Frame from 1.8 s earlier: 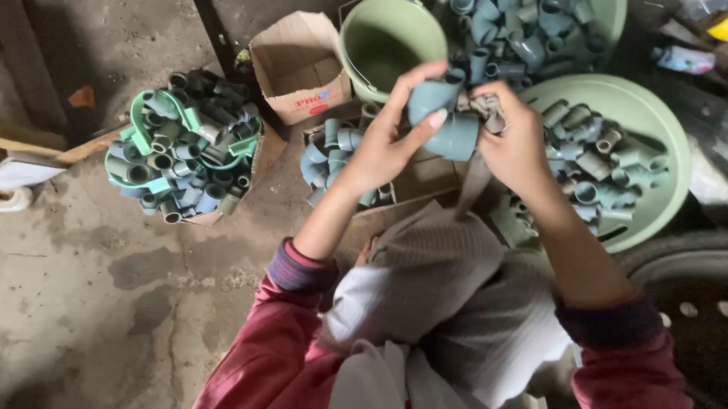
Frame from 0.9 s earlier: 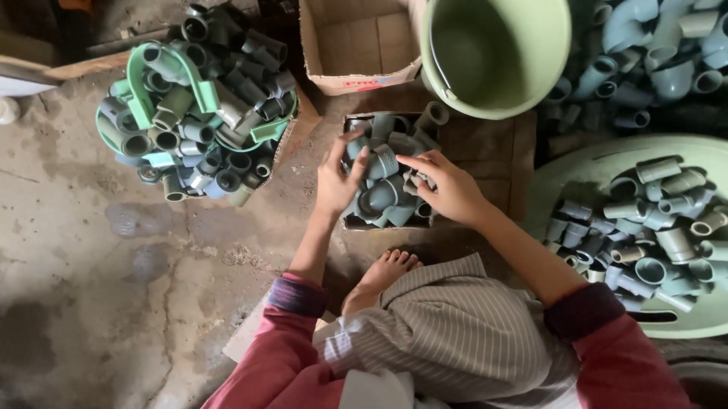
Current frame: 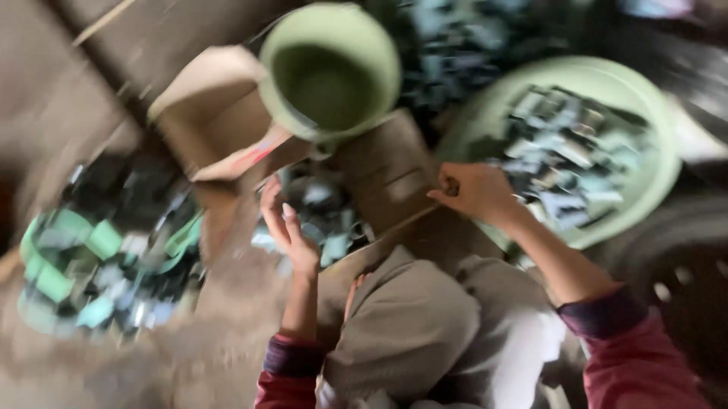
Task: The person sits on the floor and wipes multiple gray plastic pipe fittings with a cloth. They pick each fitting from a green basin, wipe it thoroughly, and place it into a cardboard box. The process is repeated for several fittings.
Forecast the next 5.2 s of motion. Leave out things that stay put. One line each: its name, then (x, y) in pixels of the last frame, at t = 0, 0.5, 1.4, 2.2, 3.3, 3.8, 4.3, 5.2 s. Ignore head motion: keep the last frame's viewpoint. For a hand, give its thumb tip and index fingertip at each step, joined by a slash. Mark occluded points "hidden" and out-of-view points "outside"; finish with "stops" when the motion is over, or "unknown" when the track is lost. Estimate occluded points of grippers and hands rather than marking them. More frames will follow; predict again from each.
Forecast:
gray-beige wiping cloth: (450, 185) (534, 168) (697, 316) outside outside outside outside outside
small gray-green pipe fitting: hidden (517, 152) (532, 343) outside outside outside outside outside
left hand: (285, 208)/(281, 185) (510, 159)/(506, 146) (514, 361)/(556, 274) outside outside outside outside outside
right hand: (434, 196)/(450, 189) (527, 167)/(542, 155) outside outside outside outside outside outside

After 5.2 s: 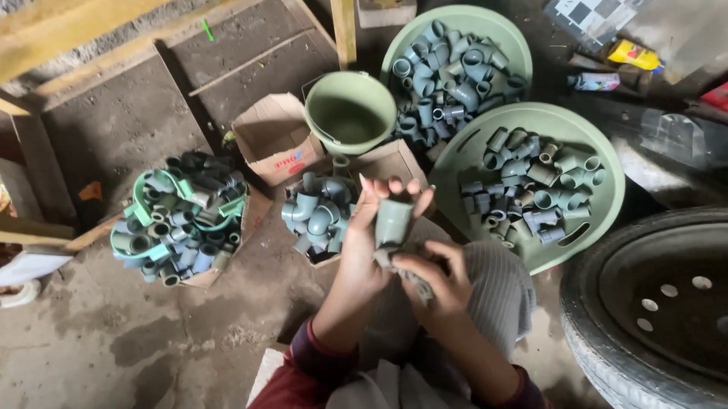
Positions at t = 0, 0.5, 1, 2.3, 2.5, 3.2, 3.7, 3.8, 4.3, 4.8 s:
gray-beige wiping cloth: (407, 273) (394, 270) (437, 243) (457, 248) (418, 251) (495, 247) (447, 257) (452, 260) (453, 266) (440, 269)
small gray-green pipe fitting: (392, 224) (392, 227) (399, 234) (415, 243) (390, 219) (416, 229) (405, 227) (406, 230) (424, 235) (422, 223)
left hand: (364, 178)/(385, 195) (324, 213)/(391, 203) (340, 205)/(402, 195) (365, 232)/(423, 211) (344, 210)/(393, 187) (417, 247)/(407, 212) (385, 236)/(404, 219) (379, 226)/(399, 222) (411, 241)/(417, 232) (417, 237)/(416, 208)
right hand: (407, 263)/(401, 256) (385, 263)/(384, 254) (431, 224)/(430, 216) (442, 235)/(450, 222) (410, 246)/(410, 226) (492, 247)/(511, 226) (434, 247)/(429, 236) (437, 245)/(433, 238) (446, 268)/(452, 219) (424, 270)/(478, 227)

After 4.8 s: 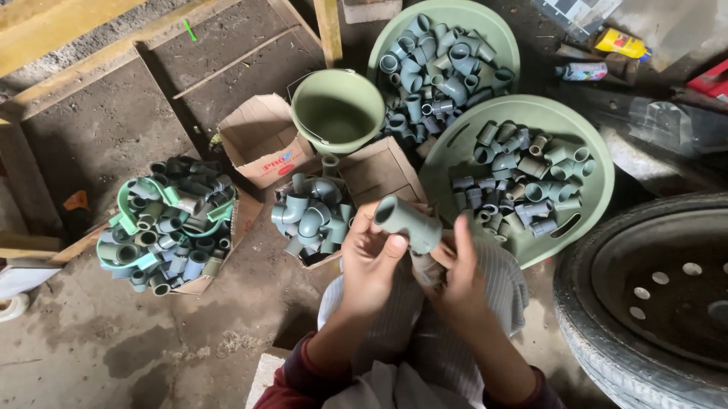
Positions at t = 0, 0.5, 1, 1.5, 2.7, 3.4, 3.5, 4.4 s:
gray-beige wiping cloth: (430, 268) (405, 304) (424, 275) (495, 217) (438, 269) (424, 264) (423, 251) (416, 264)
small gray-green pipe fitting: (407, 224) (406, 246) (401, 237) (401, 250) (387, 247) (389, 227) (371, 215) (346, 240)
left hand: (402, 239)/(401, 209) (384, 254)/(417, 227) (405, 260)/(398, 206) (393, 258)/(407, 228) (391, 251)/(375, 216) (376, 234)/(372, 191) (359, 214)/(360, 183) (309, 202)/(337, 213)
right hand: (414, 270)/(466, 224) (438, 274)/(428, 243) (424, 271)/(445, 213) (537, 231)/(530, 215) (421, 277)/(437, 207) (414, 271)/(407, 214) (411, 264)/(413, 205) (421, 265)/(416, 259)

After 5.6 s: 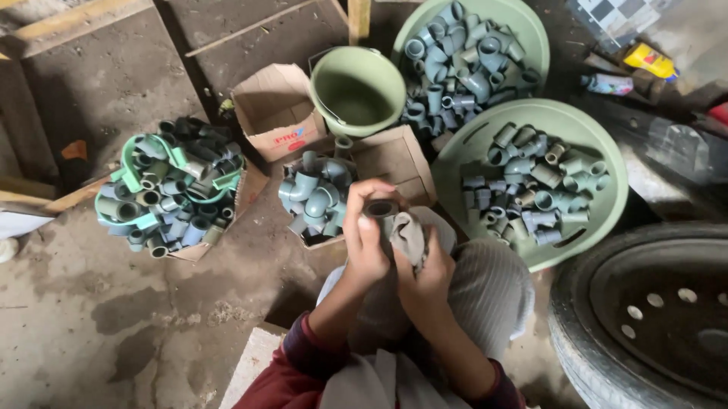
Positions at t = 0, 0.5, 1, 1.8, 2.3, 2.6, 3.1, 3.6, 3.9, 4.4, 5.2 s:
gray-beige wiping cloth: (408, 239) (410, 130) (364, 183) (430, 119) (571, 211) (566, 216) (593, 187) (582, 196) (453, 208) (465, 206) (442, 241)
small gray-green pipe fitting: (381, 216) (337, 122) (314, 139) hidden hidden hidden hidden (315, 190) stops
large blue-gray pipe elbow: hidden hidden hidden hidden hidden hidden (579, 155) (510, 162) (461, 172) (435, 187) (435, 204)
left hand: (358, 220)/(390, 188) (370, 164)/(364, 132) (341, 181)/(345, 170) (389, 161)/(399, 159) (514, 186)/(510, 180) (515, 228)/(511, 219) (575, 144)/(574, 141) (497, 181)/(500, 120) (431, 173)/(447, 139) (404, 184)/(430, 151) (445, 199)/(453, 165)
right hand: (400, 244)/(412, 234) (393, 137)/(404, 114) (361, 190)/(364, 175) (417, 121)/(430, 127) (565, 211)/(575, 203) (557, 207)/(567, 211) (590, 168)/(596, 169) (619, 224)/(633, 183) (445, 223)/(444, 218) (472, 224)/(463, 214) (441, 241)/(434, 237)

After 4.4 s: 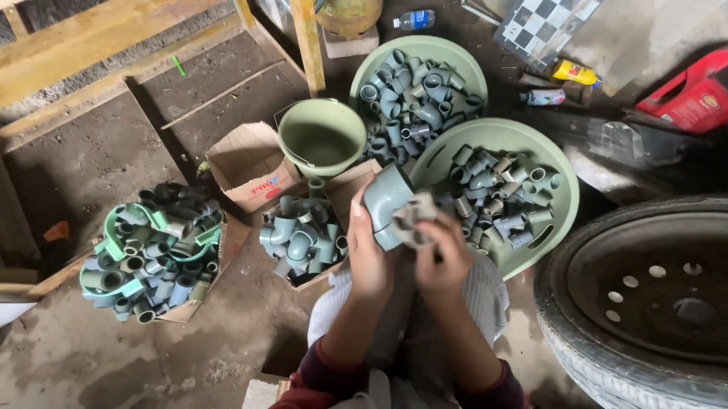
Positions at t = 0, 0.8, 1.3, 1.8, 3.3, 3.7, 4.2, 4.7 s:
gray-beige wiping cloth: (419, 218) (405, 253) (430, 253) (421, 251) (416, 286) (404, 289) (407, 279) (425, 313)
large blue-gray pipe elbow: (387, 206) (389, 219) (397, 233) (391, 230) (392, 235) (385, 245) (394, 236) (402, 245)
left hand: (358, 207)/(377, 176) (395, 214)/(398, 184) (392, 219)/(398, 187) (368, 227)/(387, 190) (380, 223)/(378, 197) (367, 219)/(372, 202) (349, 233)/(380, 213) (354, 227)/(387, 228)
right hand: (429, 233)/(418, 225) (405, 253)/(397, 251) (409, 244)/(410, 242) (403, 247)/(403, 234) (398, 285)/(403, 281) (382, 288)/(375, 291) (406, 263)/(412, 270) (404, 295)/(403, 280)

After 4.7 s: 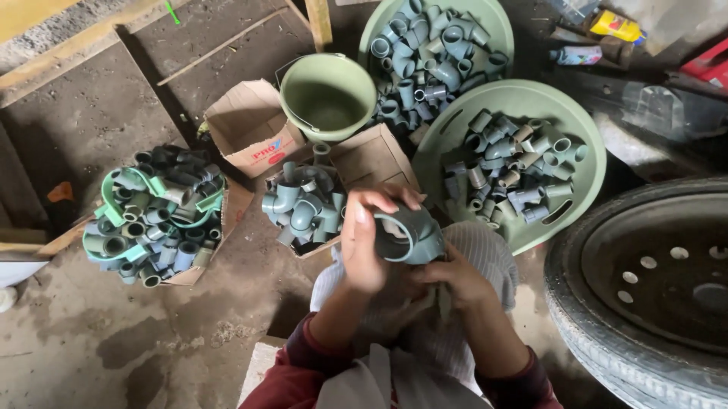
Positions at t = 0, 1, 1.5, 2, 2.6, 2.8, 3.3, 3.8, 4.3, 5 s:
gray-beige wiping cloth: (430, 295) (414, 222) (448, 239) (406, 226) (454, 210) (427, 211) (471, 243) (430, 214) (410, 193) (408, 209)
large blue-gray pipe elbow: (409, 233) (368, 205) (368, 218) (386, 250) (417, 219) (400, 216) (401, 220) (412, 232) (393, 212) (393, 199)
left hand: (357, 211)/(393, 213) (322, 195)/(345, 185) (314, 180)/(338, 182) (350, 200)/(376, 217) (381, 213)/(403, 205) (385, 212)/(386, 185) (382, 207)/(396, 192) (395, 234)/(418, 221) (372, 211)/(393, 202) (368, 191)/(396, 179)
right hand: (408, 276)/(408, 260) (402, 247)/(416, 236) (444, 252)/(450, 238) (413, 233)/(387, 199) (454, 206)/(445, 193) (428, 244)/(436, 198) (489, 260)/(484, 267) (457, 220)/(430, 212) (410, 238)/(405, 206) (399, 239)/(391, 219)

